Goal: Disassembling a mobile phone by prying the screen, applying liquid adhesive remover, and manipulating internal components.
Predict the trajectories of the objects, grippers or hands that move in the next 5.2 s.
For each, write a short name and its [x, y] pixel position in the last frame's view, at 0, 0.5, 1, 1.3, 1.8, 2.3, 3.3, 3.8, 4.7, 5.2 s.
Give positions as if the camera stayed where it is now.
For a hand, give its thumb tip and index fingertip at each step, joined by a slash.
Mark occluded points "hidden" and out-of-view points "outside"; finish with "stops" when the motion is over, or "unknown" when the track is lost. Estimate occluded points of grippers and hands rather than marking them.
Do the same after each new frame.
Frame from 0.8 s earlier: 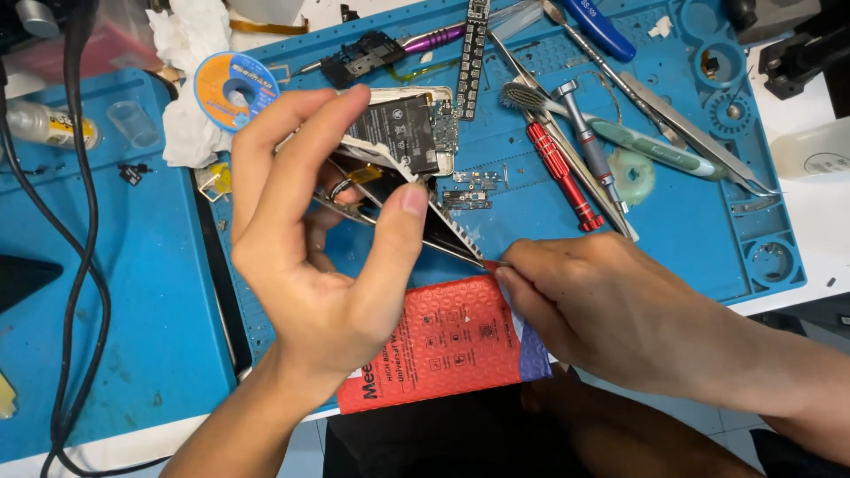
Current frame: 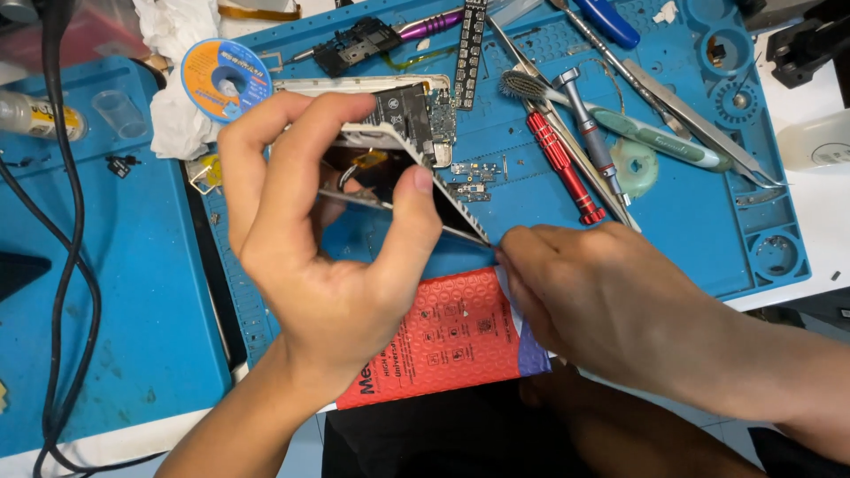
white phone screen and frame assembly: [392, 179] [363, 166] [355, 171] [359, 174] [373, 184] [399, 182] [388, 146] [396, 151] [372, 138] [368, 136]
thin metal pry blade with black grip: [497, 248] [505, 241] [504, 279] [558, 266] [544, 261] [526, 238] [513, 213] [554, 226] [536, 204] [526, 200]
translucent squeeze bottle with nozzle: [817, 142] [817, 142] [817, 142] [817, 142] [817, 142] [817, 142] [817, 142] [817, 142] [786, 191] [642, 243]
left hand: [417, 167]/[368, 108] [366, 136]/[317, 93] [368, 139]/[311, 89] [383, 147]/[312, 114] [401, 165]/[331, 138] [450, 170]/[370, 127] [495, 158]/[326, 77] [512, 162]/[330, 93] [491, 151]/[305, 85] [488, 149]/[293, 79]
right hand: [507, 272]/[535, 285] [504, 276]/[521, 220] [528, 323]/[511, 270] [591, 278]/[580, 260] [564, 291]/[570, 272] [545, 260]/[542, 242] [539, 215]/[501, 179] [628, 195]/[684, 137] [719, 233]/[783, 135] [615, 275]/[631, 200]

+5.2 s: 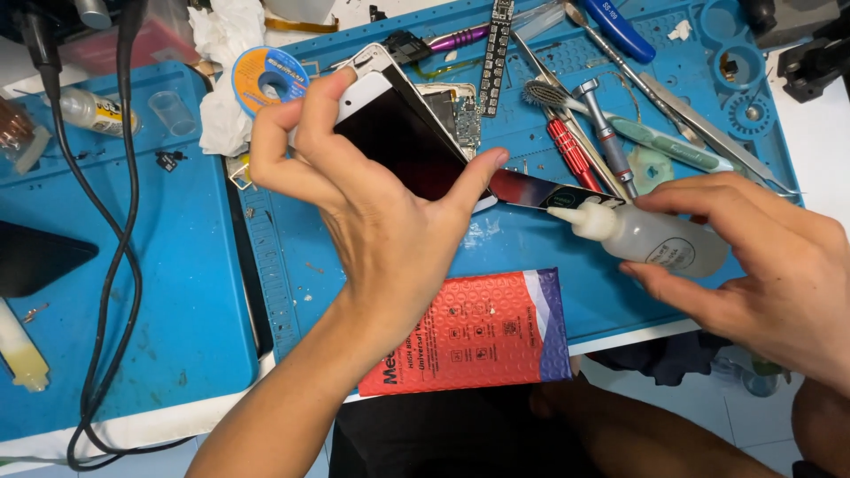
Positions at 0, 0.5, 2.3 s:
translucent squeeze bottle with nozzle: [656, 240] [649, 240] [839, 142]

